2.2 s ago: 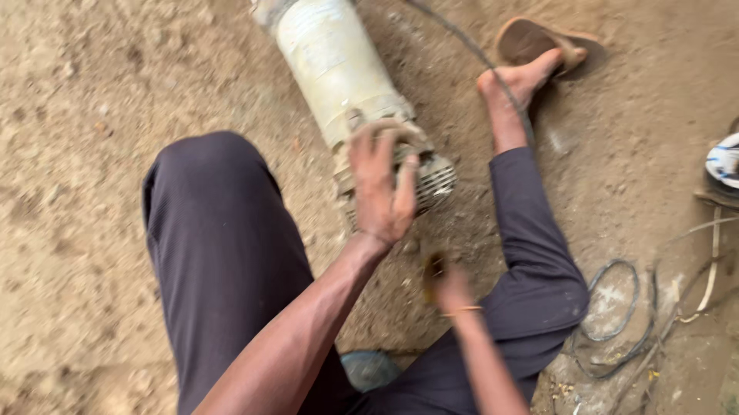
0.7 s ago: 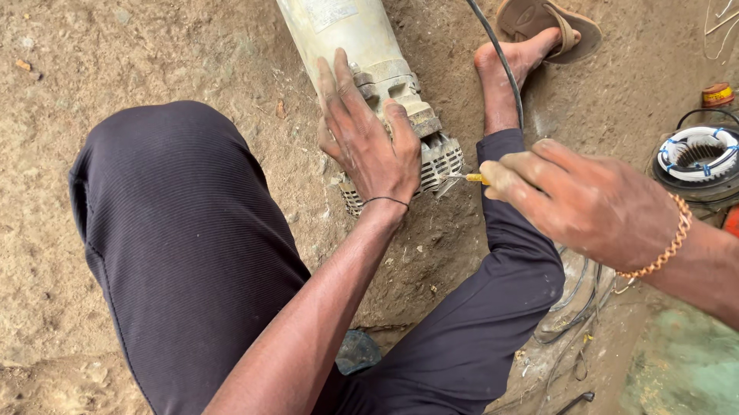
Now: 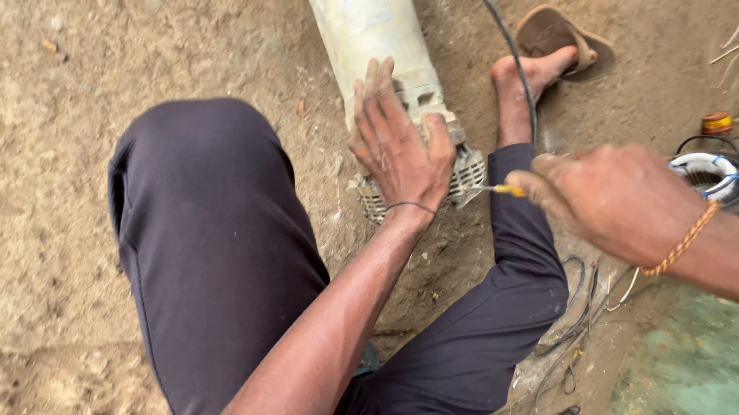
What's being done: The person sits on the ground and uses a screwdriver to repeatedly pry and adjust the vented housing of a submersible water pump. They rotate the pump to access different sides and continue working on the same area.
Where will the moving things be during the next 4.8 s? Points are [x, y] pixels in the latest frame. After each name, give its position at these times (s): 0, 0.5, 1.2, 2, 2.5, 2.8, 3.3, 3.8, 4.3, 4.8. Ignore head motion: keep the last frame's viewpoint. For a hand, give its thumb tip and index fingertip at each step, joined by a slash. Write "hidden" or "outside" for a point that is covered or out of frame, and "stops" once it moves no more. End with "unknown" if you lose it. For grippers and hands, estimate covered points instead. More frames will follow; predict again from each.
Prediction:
cream submersible water pump: [387, 75] [387, 74] [384, 68] [384, 73] [383, 66] [383, 69] [366, 73] [388, 72] stops
yellow-handled screwdriver: [503, 189] [509, 186] [523, 189] [502, 190] [504, 184] [519, 191] [458, 203] [490, 185] [505, 185] [506, 178]
left hand: [436, 115]/[382, 61] [440, 120]/[386, 61] [444, 121]/[389, 62] [440, 112]/[396, 64] [441, 108]/[395, 63] [443, 110]/[398, 67] [453, 145]/[337, 116] [470, 181]/[378, 98] [470, 179]/[382, 100] [475, 175]/[385, 98]
right hand: [534, 199]/[563, 185] [526, 186]/[550, 181] [514, 202]/[538, 162] [517, 205]/[521, 176] [536, 198]/[521, 168] [520, 203]/[518, 188] [501, 220]/[464, 198] [540, 194]/[510, 171] [521, 203]/[522, 186] [539, 191]/[529, 169]

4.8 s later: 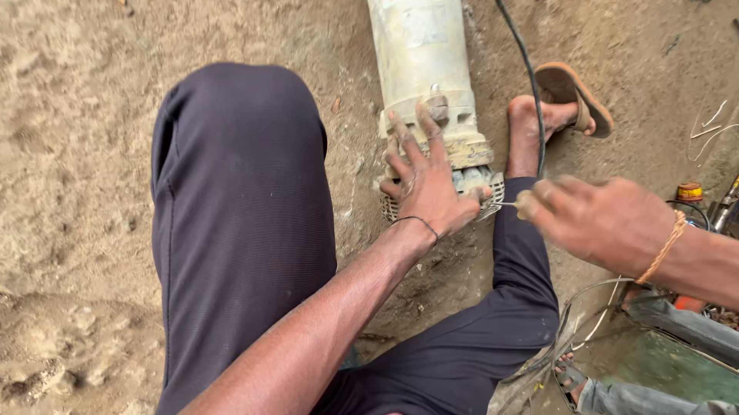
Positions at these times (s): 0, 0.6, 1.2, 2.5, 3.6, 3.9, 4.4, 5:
yellow-handled screwdriver: [515, 204] [515, 203] [524, 207] [508, 204] [530, 210] [516, 208] stops
left hand: [488, 196]/[419, 110] [488, 197]/[420, 110] [494, 198]/[419, 113] [488, 191]/[418, 110] [494, 192]/[417, 113] [507, 195]/[419, 116] [497, 194]/[418, 115] [500, 190]/[417, 117]
right hand: [544, 221]/[537, 199] [532, 224]/[535, 203] [553, 222]/[538, 199] [544, 220]/[530, 201] [521, 223]/[533, 209] [535, 222]/[541, 203] [549, 225]/[534, 196] [552, 224]/[533, 203]

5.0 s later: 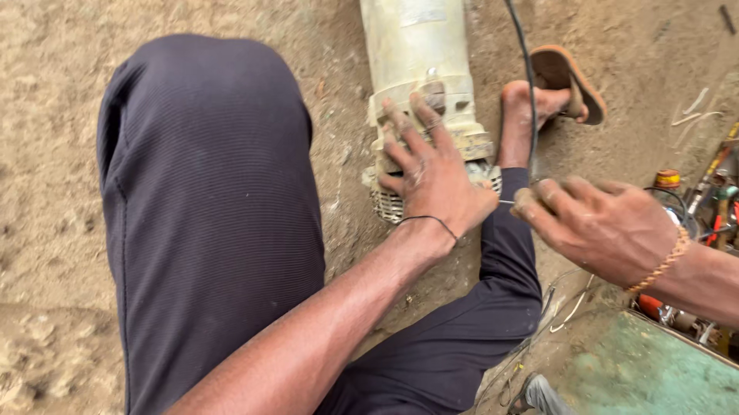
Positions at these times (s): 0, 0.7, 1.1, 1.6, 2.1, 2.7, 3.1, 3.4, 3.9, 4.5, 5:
cream submersible water pump: [421, 83] [424, 68] [369, 75] [351, 88] [387, 94] [390, 87] [391, 85] [382, 82] [408, 182] [418, 124] [396, 131]
yellow-handled screwdriver: [512, 203] [536, 256] [461, 237] [424, 231] [427, 223] [430, 219] [437, 238] [412, 236] [498, 265] [411, 339] hidden
small blue plastic box: hidden hidden hidden hidden hidden hidden hidden hidden [436, 334] [436, 334] [589, 320]
left hand: [497, 183]/[410, 104] [469, 131]/[374, 87] [374, 120]/[284, 113] [362, 126]/[269, 112] [373, 172]/[317, 107] [373, 230]/[322, 103] [369, 234]/[319, 99] [358, 235]/[308, 104] [387, 210]/[376, 125] [356, 185]/[356, 119] [418, 38]/outside
right hand: [549, 219]/[530, 197] [545, 254]/[519, 256] [471, 231]/[449, 229] [431, 221]/[414, 220] [429, 221]/[424, 205] [419, 218]/[409, 212] [432, 220]/[421, 199] [407, 230]/[388, 216] [512, 258]/[488, 248] [412, 325]/[416, 332] [541, 315]/[542, 316]

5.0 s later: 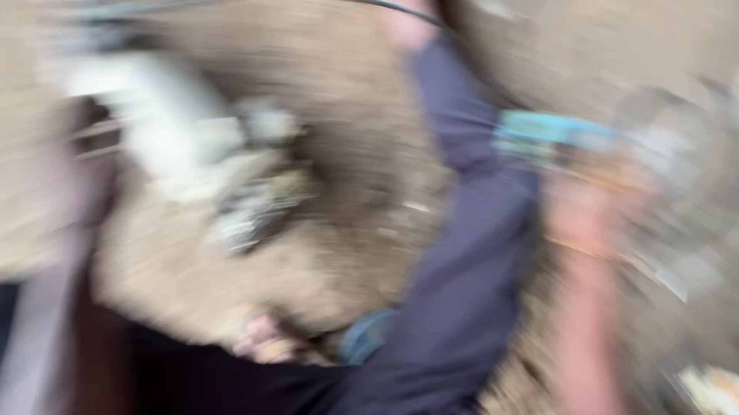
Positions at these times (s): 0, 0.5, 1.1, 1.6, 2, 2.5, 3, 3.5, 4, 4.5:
cream submersible water pump: [185, 144] [185, 144] [185, 144] [185, 144] [185, 144] [185, 144] [185, 144] [200, 141] [198, 137] [196, 144]
yellow-handled screwdriver: hidden hidden [362, 206] [377, 202] [375, 203] [360, 203] [348, 202] [352, 193] [354, 173] [340, 184]
small blue plastic box: [543, 138] [349, 213] [350, 211] [355, 209] [356, 211] [349, 210] [345, 211] stops
small metal screw: hidden hidden hidden hidden hidden hidden hidden hidden [323, 179] [308, 190]
left hand: [111, 117]/[86, 84] [150, 111]/[131, 84] [119, 104]/[100, 87] [134, 75]/[135, 71] [146, 79]/[143, 69] [149, 88]/[142, 81] [181, 132]/[168, 115] [297, 233]/[274, 176] [299, 206]/[276, 161] [316, 223]/[287, 171]
right hand: [565, 159]/[574, 157] [354, 193]/[355, 190] [367, 211]/[366, 201] [370, 211]/[371, 199] [369, 212]/[369, 199] [354, 213]/[356, 200] [352, 206]/[350, 200] [354, 208]/[349, 204] [331, 182]/[330, 175] [315, 188]/[312, 178]

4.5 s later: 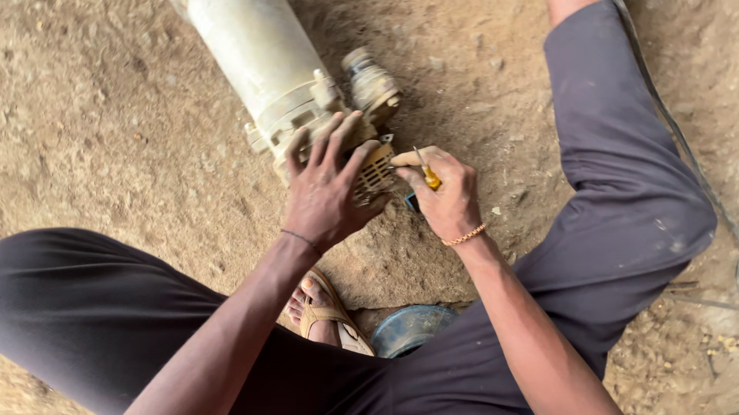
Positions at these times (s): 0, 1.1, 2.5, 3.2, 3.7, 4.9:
cream submersible water pump: [289, 92] [290, 95] [285, 91] [269, 110] [273, 110] [256, 138]
yellow-handled screwdriver: [428, 173] [426, 171] [460, 148] [416, 168] [422, 173] [376, 202]
small metal screw: [391, 169] [394, 168] [424, 142] hidden hidden hidden
left hand: [388, 206]/[373, 141] [396, 203]/[376, 142] [385, 214]/[339, 120] [346, 239]/[313, 151] [333, 244]/[307, 169] [278, 271]/[253, 209]
right hand: [400, 169]/[399, 158] [402, 166]/[406, 161] [434, 140]/[432, 142] [400, 167]/[400, 179] [412, 166]/[403, 184] [359, 201]/[358, 219]

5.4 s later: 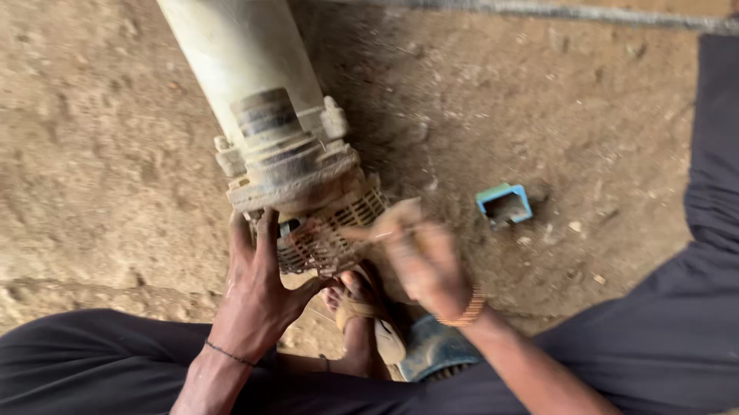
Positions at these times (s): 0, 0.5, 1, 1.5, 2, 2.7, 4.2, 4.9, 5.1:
cream submersible water pump: [275, 121] [283, 125] [286, 121] [284, 132] [313, 79] [241, 133] [241, 150] stops
yellow-handled screwdriver: [481, 203] [498, 189] [498, 189] [489, 191] [478, 186] [476, 185] [376, 212] [374, 215] [379, 200]
small metal screw: hidden [449, 181] [446, 182] [440, 183] [439, 188] [439, 194] [331, 216] [333, 217] [342, 216]
left hand: [331, 286]/[272, 195] [329, 283]/[279, 192] [346, 273]/[277, 180] [341, 282]/[260, 195] [366, 58]/[281, 3] [195, 148]/[186, 138] [184, 127]/[183, 131] [190, 126]/[191, 132] [192, 129]/[193, 135]
right hand: [402, 224]/[394, 244] [470, 181]/[460, 184] [464, 184]/[459, 183] [456, 192]/[450, 187] [457, 175]/[441, 187] [453, 180]/[442, 189] [341, 222]/[340, 211] [353, 217]/[339, 212] [351, 215]/[346, 209]

